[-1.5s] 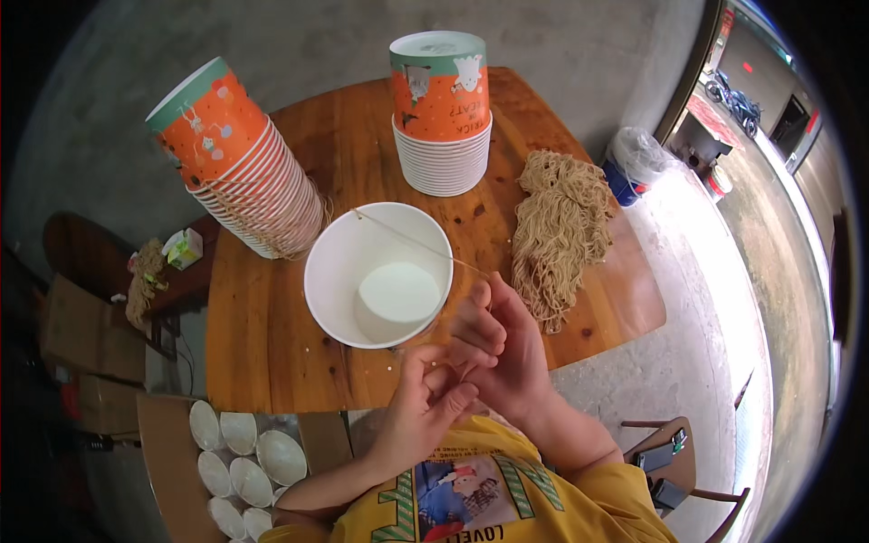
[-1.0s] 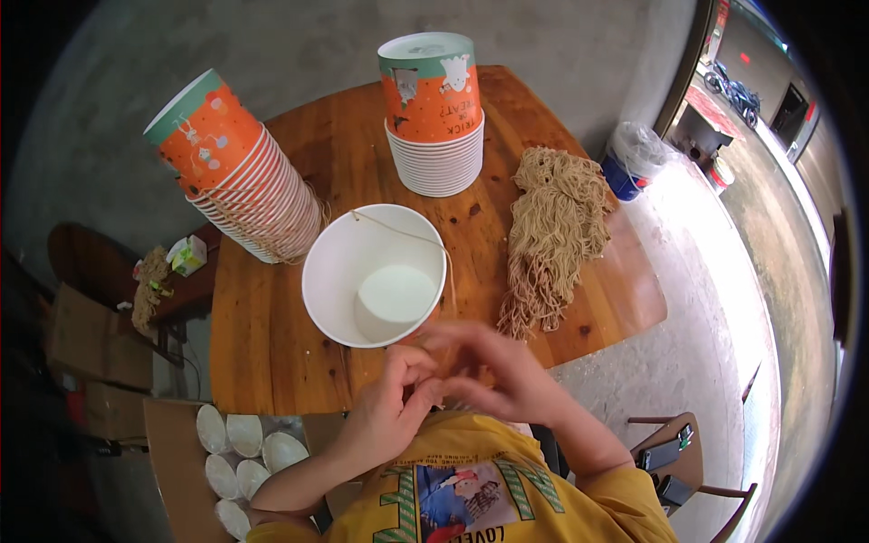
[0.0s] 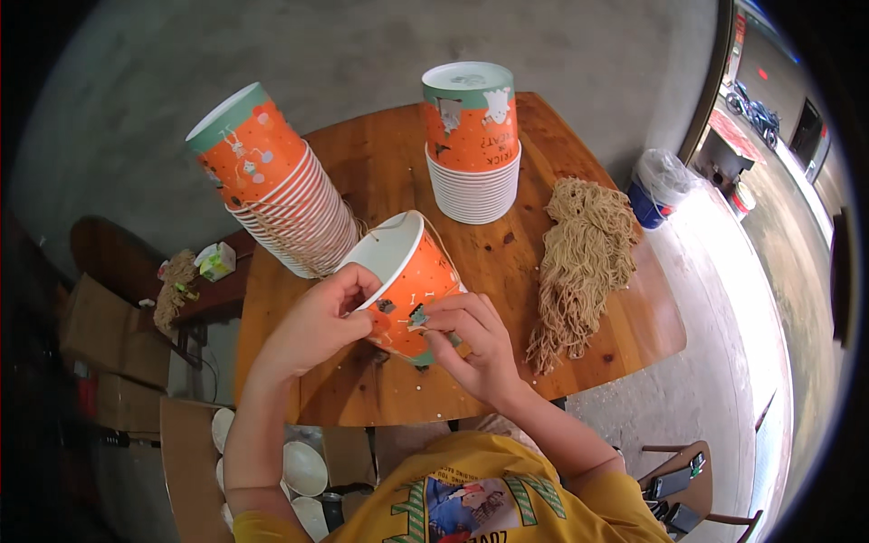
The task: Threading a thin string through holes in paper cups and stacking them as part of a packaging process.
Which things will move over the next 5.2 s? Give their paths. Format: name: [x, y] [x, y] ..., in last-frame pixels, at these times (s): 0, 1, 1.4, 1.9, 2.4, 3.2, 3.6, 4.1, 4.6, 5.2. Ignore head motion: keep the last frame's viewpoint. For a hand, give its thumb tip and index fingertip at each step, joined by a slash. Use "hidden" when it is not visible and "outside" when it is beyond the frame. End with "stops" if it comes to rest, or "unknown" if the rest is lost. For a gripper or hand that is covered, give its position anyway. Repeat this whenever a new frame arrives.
orange paper bucket with white inside: [403, 282] [387, 271] [392, 270] [395, 272] [401, 268] [399, 264] [403, 263] [402, 263] [384, 273] [388, 275]
thin tan string: [449, 261] [395, 340] [412, 327] [417, 334] [430, 334] [432, 322] [429, 310] [427, 316] [445, 315] [451, 309]
left hand: [373, 317]/[380, 301] [385, 322]/[389, 312] [392, 318]/[392, 306] [402, 327]/[413, 297] [420, 336]/[430, 321] [420, 325]/[414, 316] [410, 306]/[403, 291] [412, 315]/[418, 285] [426, 310]/[425, 312] [412, 289]/[410, 284]
right hand: [435, 334]/[434, 326] [417, 343]/[414, 335] [430, 342]/[432, 338] [431, 343]/[435, 353] [441, 341]/[435, 348] [439, 327]/[441, 328] [438, 317]/[443, 312] [435, 312]/[442, 306] [440, 320]/[446, 310] [461, 297]/[464, 282]

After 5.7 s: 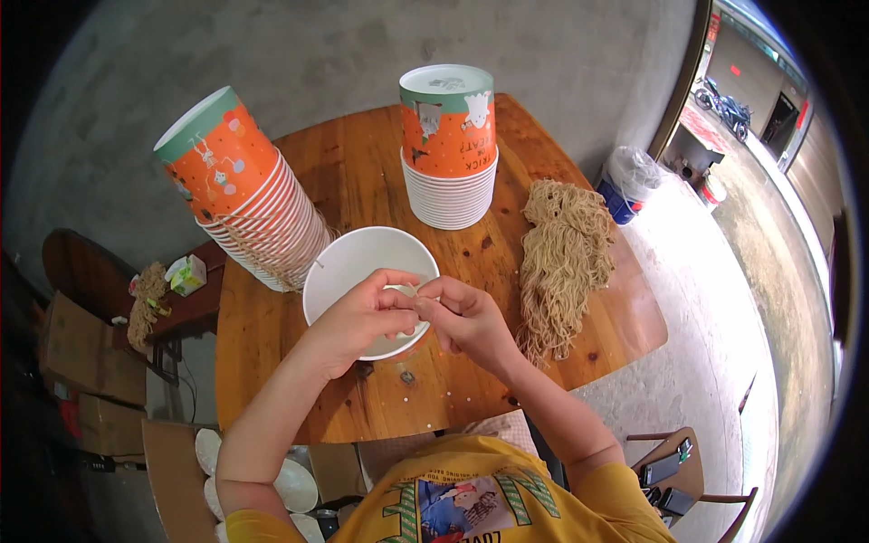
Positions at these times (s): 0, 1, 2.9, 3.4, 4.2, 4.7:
thin tan string: [414, 299] [436, 297] [439, 329] [438, 332] [445, 331] [448, 331]
left hand: [412, 314]/[416, 284] [420, 298]/[426, 299] [432, 334]/[439, 333] [431, 331]/[438, 325] [433, 341]/[434, 332] [433, 335]/[430, 327]
right hand: [420, 303]/[418, 310] [451, 307]/[447, 284] [442, 358]/[445, 347] [450, 353]/[444, 342] [445, 340]/[454, 335] [450, 338]/[459, 332]

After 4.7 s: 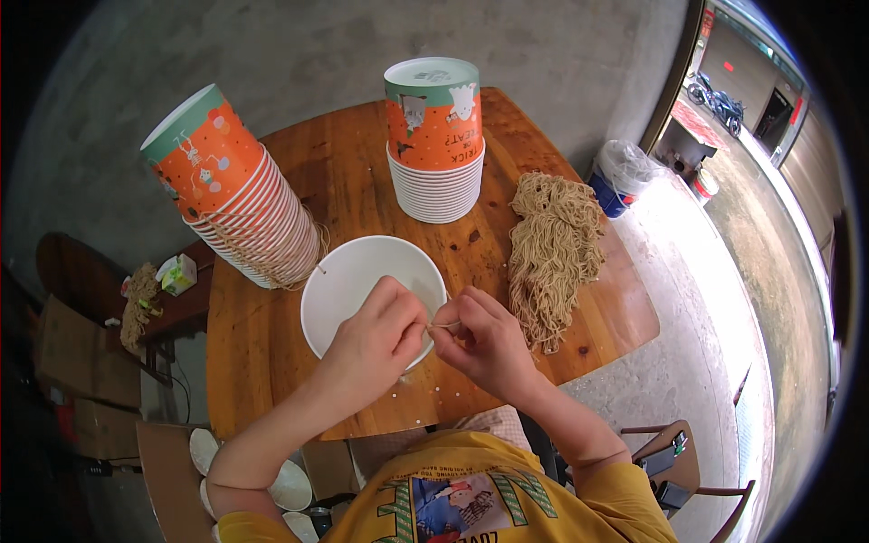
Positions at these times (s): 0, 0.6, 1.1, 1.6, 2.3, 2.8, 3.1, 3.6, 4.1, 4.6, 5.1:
left hand: [419, 330]/[416, 322] [424, 338]/[430, 335] [416, 325]/[408, 322] [418, 336]/[418, 328] [421, 336]/[413, 332] [416, 332]/[408, 328] [417, 329]/[408, 325] [418, 329]/[407, 325] [419, 328]/[411, 323] [424, 329]/[417, 311] [424, 322]/[417, 304]
right hand: [437, 334]/[445, 327] [438, 333]/[447, 328] [435, 337]/[438, 324] [434, 327]/[440, 326] [433, 339]/[438, 329] [433, 339]/[437, 331] [432, 341]/[440, 332] [434, 340]/[441, 331] [436, 340]/[442, 330] [437, 330]/[442, 324] [442, 328]/[446, 309]

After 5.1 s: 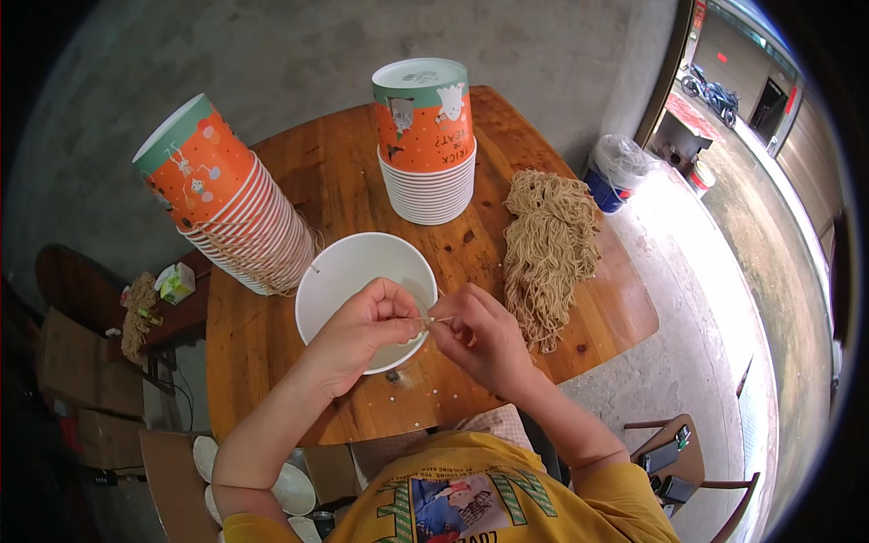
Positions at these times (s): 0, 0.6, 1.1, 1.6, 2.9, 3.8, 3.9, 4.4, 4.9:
right hand: [436, 330]/[440, 311] [441, 337]/[434, 317] [445, 329]/[438, 320] [447, 322]/[443, 318] [440, 328]/[444, 323] [449, 312]/[442, 318] [447, 314]/[441, 319] [442, 332]/[444, 319] [442, 334]/[447, 321]

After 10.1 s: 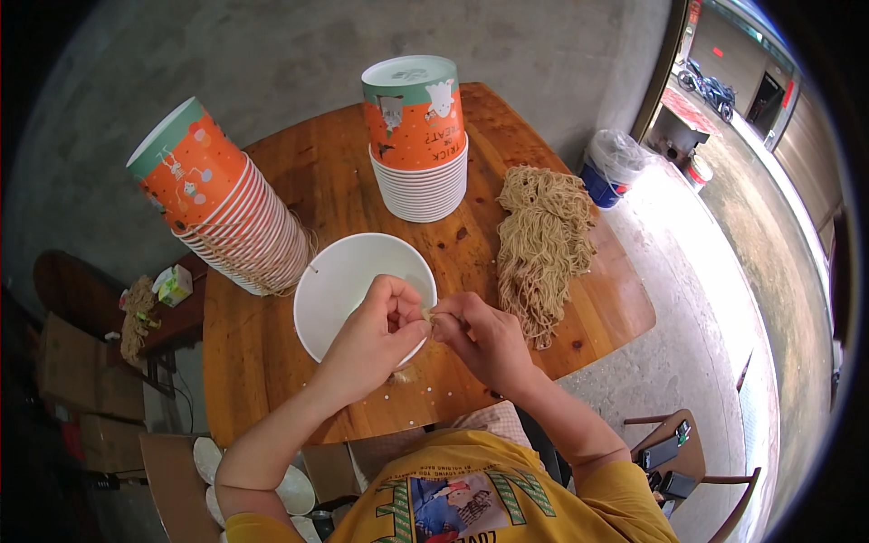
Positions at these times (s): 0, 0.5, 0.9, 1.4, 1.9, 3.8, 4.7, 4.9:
orange paper bucket with white inside: [365, 300] [365, 300] [365, 300] [365, 300] [357, 295] [350, 284] [381, 274] [381, 275]
thin tan string: [428, 316] [433, 323] [433, 330] [427, 332] [414, 334] [394, 357] [399, 360] [399, 362]
left hand: [425, 325]/[414, 308] [410, 321]/[413, 317] [408, 320]/[410, 320] [412, 320]/[411, 319] [401, 328]/[408, 316] [381, 367]/[390, 352] [388, 362]/[388, 359] [390, 362]/[391, 360]
right hand: [437, 325]/[443, 312] [442, 335]/[445, 323] [440, 343]/[444, 332] [438, 351]/[441, 342] [421, 364]/[417, 360] [413, 382]/[405, 371] [405, 373]/[406, 361] [406, 373]/[407, 363]

